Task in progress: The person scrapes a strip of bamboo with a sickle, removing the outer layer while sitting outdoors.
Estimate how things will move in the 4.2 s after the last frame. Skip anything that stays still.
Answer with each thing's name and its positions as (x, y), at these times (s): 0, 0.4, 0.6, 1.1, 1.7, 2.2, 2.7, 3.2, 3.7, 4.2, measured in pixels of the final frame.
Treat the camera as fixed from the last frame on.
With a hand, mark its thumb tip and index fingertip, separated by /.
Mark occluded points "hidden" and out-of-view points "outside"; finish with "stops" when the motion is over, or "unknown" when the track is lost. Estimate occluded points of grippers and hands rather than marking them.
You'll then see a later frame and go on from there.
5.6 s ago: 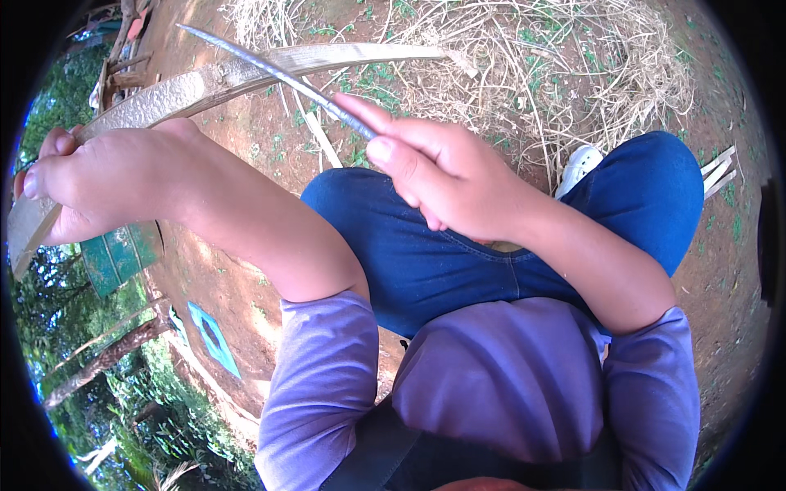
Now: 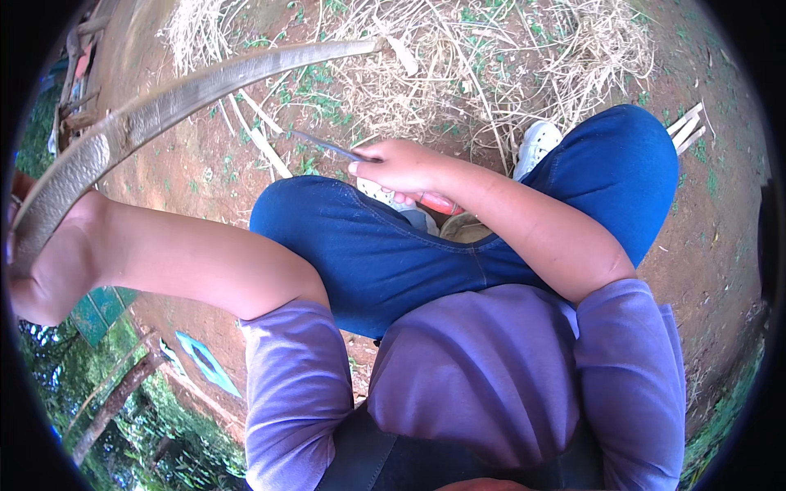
long bamboo strip: hidden (146, 140) (119, 177) (89, 184) (76, 168) (142, 83) (126, 105) hidden hidden hidden
sickle with orange handle: (346, 153) (448, 76) (449, 7) outside (352, 32) (264, 126) (236, 222) (188, 72) (43, 154) hidden
right hand: (356, 173)/(361, 167) (431, 102)/(453, 68) (471, 61)/(478, 13) (477, 44)/(501, 50) (401, 136)/(418, 125) (371, 218)/(398, 174) (365, 276)/(386, 218) (358, 294)/(370, 235) (308, 402)/(272, 355) (303, 432)/(252, 392)

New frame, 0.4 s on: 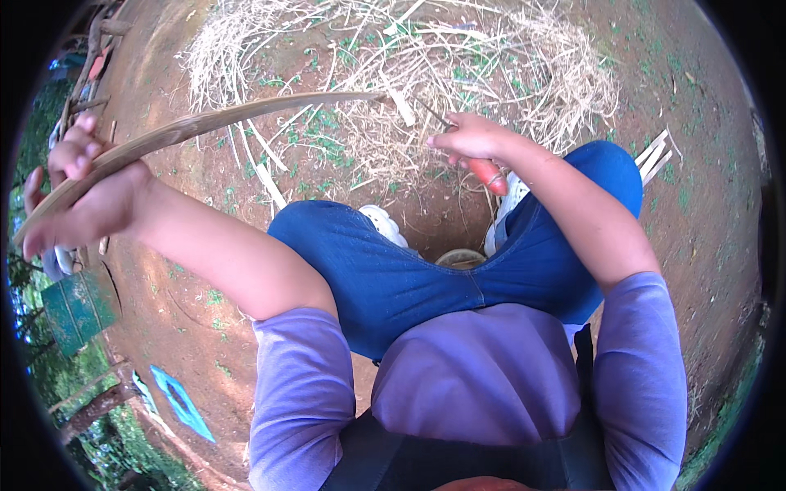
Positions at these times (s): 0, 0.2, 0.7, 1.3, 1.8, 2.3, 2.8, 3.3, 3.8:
long bamboo strip: (203, 122) (191, 129) (174, 113) (212, 72) (259, 53) (249, 61) (122, 58) (111, 55) (127, 56)
sickle with orange handle: (445, 123) (451, 64) (464, 46) (389, 73) (331, 122) (301, 184) (310, 58) (300, 15) outside
left hand: (37, 236)/(48, 174) (40, 230)/(51, 150) unknown
right hand: (432, 143)/(448, 118) (467, 107)/(471, 70) (470, 94)/(488, 100) (420, 152)/(430, 148) (408, 194)/(427, 167) (406, 231)/(421, 192) (410, 227)/(416, 192) (394, 267)/(380, 212) (406, 263)/(386, 202)

